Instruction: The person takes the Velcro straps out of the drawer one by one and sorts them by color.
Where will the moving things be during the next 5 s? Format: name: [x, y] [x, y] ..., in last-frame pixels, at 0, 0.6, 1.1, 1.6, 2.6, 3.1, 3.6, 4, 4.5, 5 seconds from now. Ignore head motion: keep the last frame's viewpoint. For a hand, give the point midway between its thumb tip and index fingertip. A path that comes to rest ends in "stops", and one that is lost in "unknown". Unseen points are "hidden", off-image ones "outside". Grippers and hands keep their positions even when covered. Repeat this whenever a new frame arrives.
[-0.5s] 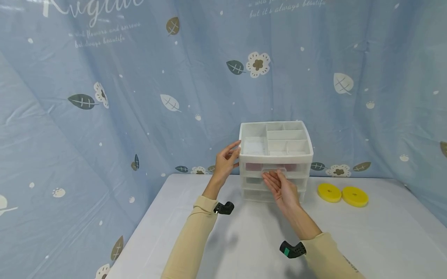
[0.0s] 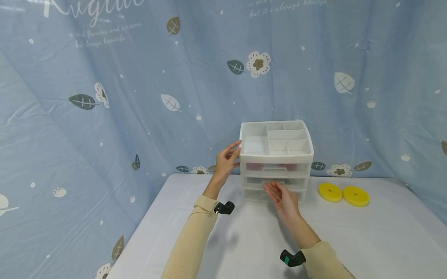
clear plastic drawer: [275, 182] [275, 183] [275, 183] [276, 188] [277, 201] stops
right hand: [273, 184] [277, 184] [277, 184] [277, 191] [279, 210] [280, 214] [280, 215] [273, 217] [262, 202] [260, 180]

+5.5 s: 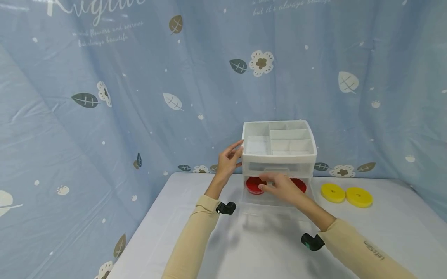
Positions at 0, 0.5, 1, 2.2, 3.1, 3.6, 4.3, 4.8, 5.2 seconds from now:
red Velcro strap roll: [256, 185] [254, 185] [253, 184] [256, 194] [257, 195] [259, 194] [271, 189] [297, 188] [324, 192]
right hand: [258, 184] [251, 188] [250, 188] [252, 201] [253, 202] [254, 199] [265, 193] [292, 190] [319, 194]

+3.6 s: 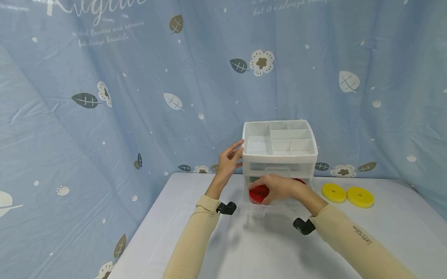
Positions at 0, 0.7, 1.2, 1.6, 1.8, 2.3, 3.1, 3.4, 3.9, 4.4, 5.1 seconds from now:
red Velcro strap roll: [260, 194] [273, 188] [299, 187] [327, 191] [340, 196] [343, 206] [339, 209] stops
right hand: [254, 199] [265, 193] [293, 190] [320, 194] [335, 199] [338, 210] [333, 212] [332, 210] [332, 211] [332, 211] [330, 208]

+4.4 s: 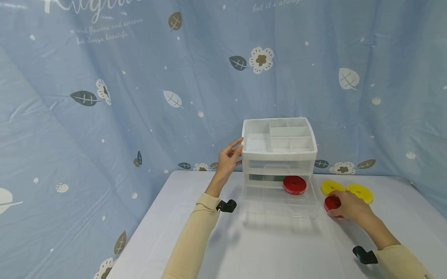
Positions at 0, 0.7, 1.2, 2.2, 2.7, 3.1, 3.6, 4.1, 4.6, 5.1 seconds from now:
red Velcro strap roll: [295, 184] [295, 184] [295, 184] [295, 184] [291, 184] [289, 186] [286, 191] stops
right hand: [331, 208] [329, 205] [321, 195] [288, 189] [283, 190] [280, 188] [280, 194] stops

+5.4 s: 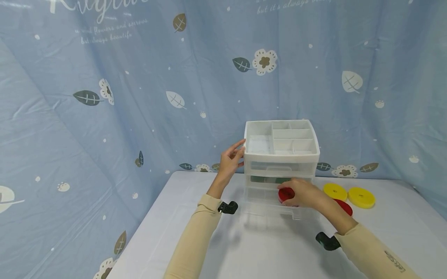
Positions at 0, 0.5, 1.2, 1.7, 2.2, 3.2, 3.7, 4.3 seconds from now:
red Velcro strap roll: [288, 195] [291, 193] [310, 188] [339, 192] [360, 208] [364, 212] stops
right hand: [280, 199] [282, 198] [300, 192] [329, 196] [352, 208] unknown

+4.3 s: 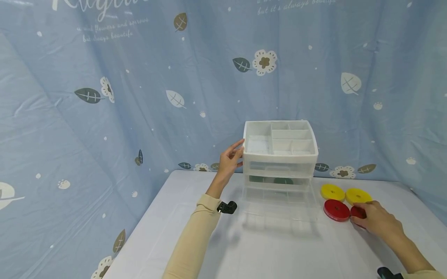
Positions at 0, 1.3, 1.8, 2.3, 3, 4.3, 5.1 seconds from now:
clear plastic drawer: [280, 203] [280, 203] [280, 203] [280, 203] [280, 201] [280, 190] [278, 183]
right hand: [356, 218] [317, 230] [288, 230] [276, 219] [279, 210] [278, 197] [277, 185]

